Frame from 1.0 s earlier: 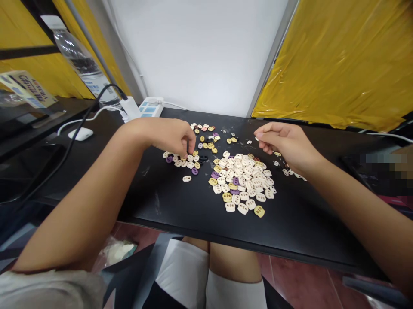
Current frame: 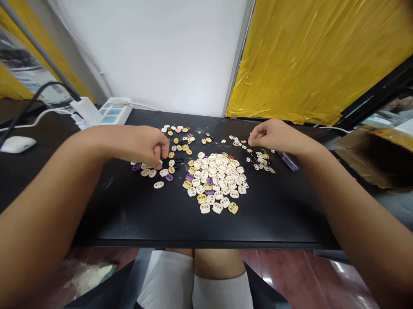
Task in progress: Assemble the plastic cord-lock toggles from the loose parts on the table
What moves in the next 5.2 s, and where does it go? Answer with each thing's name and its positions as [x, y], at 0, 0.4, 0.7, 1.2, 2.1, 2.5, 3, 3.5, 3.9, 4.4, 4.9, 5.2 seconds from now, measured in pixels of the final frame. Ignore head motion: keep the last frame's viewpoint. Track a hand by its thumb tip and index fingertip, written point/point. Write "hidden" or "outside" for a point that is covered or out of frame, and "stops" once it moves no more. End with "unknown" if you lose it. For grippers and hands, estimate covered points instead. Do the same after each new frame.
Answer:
cream oval toggle shell: [159, 166] [185, 153] hidden hidden hidden hidden hidden hidden hidden hidden hidden hidden
cream oval toggle shell: hidden hidden hidden hidden hidden hidden [137, 145] [183, 140] [192, 141] [212, 143] [214, 145] [216, 150]
small white toggle insert: hidden hidden hidden hidden hidden hidden [235, 143] [233, 140] [228, 142] [217, 145] [217, 146] [218, 151]
left hand: [155, 165]/[162, 163] [187, 159]/[186, 156] [212, 150]/[213, 144] [198, 143]/[197, 140] [140, 159]/[146, 155] [129, 155]/[135, 154] [136, 162]/[140, 158] [180, 144]/[184, 139] [193, 144]/[195, 143] [216, 145]/[214, 141] [218, 148]/[216, 143] [221, 153]/[215, 147]
right hand: [253, 145]/[250, 146] [265, 159]/[264, 159] [260, 153]/[266, 154] [252, 160]/[251, 161] [241, 145]/[246, 144] [238, 148]/[241, 146] [238, 147]/[237, 147] [232, 146]/[234, 141] [226, 147]/[228, 141] [212, 154]/[219, 144] [210, 152]/[222, 144] [217, 157]/[224, 150]

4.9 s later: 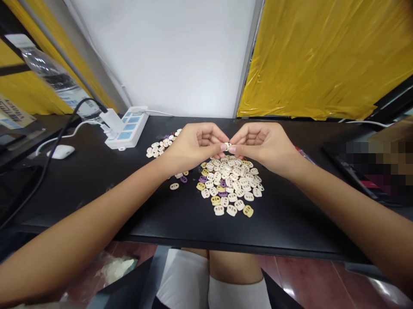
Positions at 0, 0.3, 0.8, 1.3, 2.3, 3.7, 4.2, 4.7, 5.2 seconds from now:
cream oval toggle shell: [226, 147] [228, 152] [230, 159] [228, 154] hidden hidden hidden hidden hidden
small white toggle insert: [229, 148] [230, 153] [233, 159] [236, 143] hidden hidden hidden hidden hidden
cream oval toggle shell: hidden hidden hidden hidden hidden [200, 132] [220, 141] [223, 144] [225, 140]
left hand: [230, 149]/[228, 144] [234, 154]/[228, 148] [237, 164]/[228, 156] [229, 157]/[228, 151] [168, 138]/[173, 136] [205, 127]/[204, 130] [223, 143]/[223, 137] [226, 145]/[225, 142] [230, 141]/[226, 138]
right hand: [222, 154]/[234, 146] [230, 159]/[237, 151] [234, 169]/[236, 158] [234, 143]/[234, 140] [269, 146]/[266, 146] [233, 145]/[237, 142] [227, 147]/[225, 142] [224, 147]/[231, 141] [225, 142]/[231, 140]

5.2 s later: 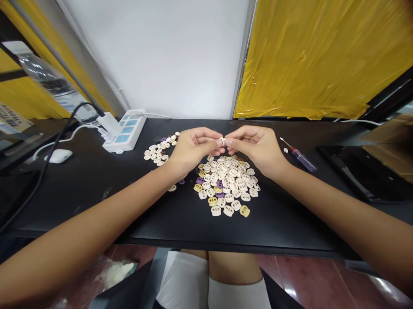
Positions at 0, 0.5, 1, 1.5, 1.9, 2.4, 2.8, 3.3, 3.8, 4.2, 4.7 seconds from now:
left hand: [226, 142]/[222, 140] [228, 142]/[226, 139] [228, 148]/[226, 146] [226, 147]/[225, 144] [227, 149]/[226, 147] [229, 145]/[228, 150] [194, 139]/[196, 136] [189, 145]/[196, 142] [189, 146]/[195, 143] [177, 140]/[184, 137] [176, 136]/[179, 129]
right hand: [220, 144]/[227, 142] [221, 147]/[228, 140] [218, 154]/[231, 148] [221, 151]/[226, 145] [222, 153]/[227, 149] [262, 120]/[260, 122] [265, 138]/[262, 139] [264, 134]/[260, 133] [264, 135]/[259, 138] [252, 130]/[250, 134] [251, 129]/[247, 131]

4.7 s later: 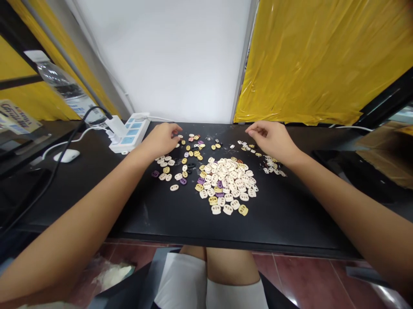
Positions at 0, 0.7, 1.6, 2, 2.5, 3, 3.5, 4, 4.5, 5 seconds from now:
cream oval toggle shell: hidden [181, 139] [203, 141] [207, 141] [218, 150] [222, 148] [222, 147] [220, 147] [217, 145] [220, 148]
small white toggle insert: hidden hidden hidden [243, 148] [233, 143] [225, 143] [225, 146] [226, 145] stops
left hand: [178, 139]/[182, 132] [181, 140]/[184, 140] [204, 140]/[206, 141] [207, 146]/[210, 141] [219, 153]/[219, 149] [224, 152]/[221, 149] [225, 151]/[221, 147] [223, 154]/[220, 146] [218, 147]/[219, 142] [222, 150]/[220, 148]
right hand: [251, 133]/[246, 135] [250, 138]/[246, 139] [243, 144]/[234, 140] [243, 145]/[242, 147] [234, 143]/[230, 142] [223, 146]/[226, 148] [219, 149]/[228, 152] [229, 147]/[228, 152] [227, 154]/[220, 156] [226, 146]/[230, 148]

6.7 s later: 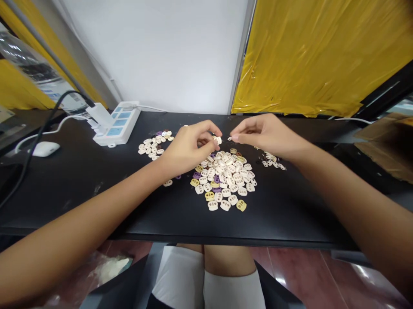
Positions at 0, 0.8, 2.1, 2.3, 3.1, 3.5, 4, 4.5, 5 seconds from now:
small white toggle insert: hidden hidden hidden hidden [245, 134] [233, 134] [228, 135] [224, 138] [223, 141]
pale pink toggle shell: hidden hidden hidden hidden hidden hidden [209, 132] [218, 141] [219, 141]
left hand: [217, 145]/[222, 139] [221, 146]/[226, 144] [196, 134]/[198, 129] [199, 133]/[203, 126] [202, 137]/[206, 139] [204, 138]/[204, 141] [210, 131]/[210, 136] [221, 141]/[220, 146] [220, 142]/[221, 147]
right hand: [231, 139]/[234, 141] [258, 182]/[271, 184] [246, 130]/[252, 135] [244, 132]/[248, 137] [242, 129]/[243, 134] [233, 139]/[234, 133] [224, 142]/[230, 137] [217, 147]/[226, 142] [218, 148]/[225, 146]

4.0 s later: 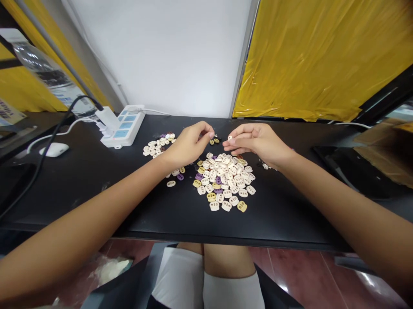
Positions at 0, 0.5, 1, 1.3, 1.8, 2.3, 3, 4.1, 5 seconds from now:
pale pink toggle shell: [212, 134] [220, 143] [220, 144] [222, 143] [222, 142] hidden hidden hidden hidden
cream oval toggle shell: hidden hidden hidden hidden hidden hidden [189, 133] [218, 141] [220, 147]
left hand: [212, 134]/[212, 138] [223, 143]/[222, 148] [222, 144]/[223, 149] [226, 143]/[224, 143] [224, 142]/[225, 141] [202, 117]/[210, 121] [186, 134]/[190, 136] [218, 146]/[221, 137] [217, 152]/[222, 142]
right hand: [225, 144]/[231, 140] [219, 149]/[228, 144] [220, 150]/[227, 148] [217, 151]/[228, 147] [218, 152]/[227, 150] [224, 141]/[230, 144] [225, 139]/[232, 142] [222, 144]/[226, 146] [226, 144]/[227, 146]

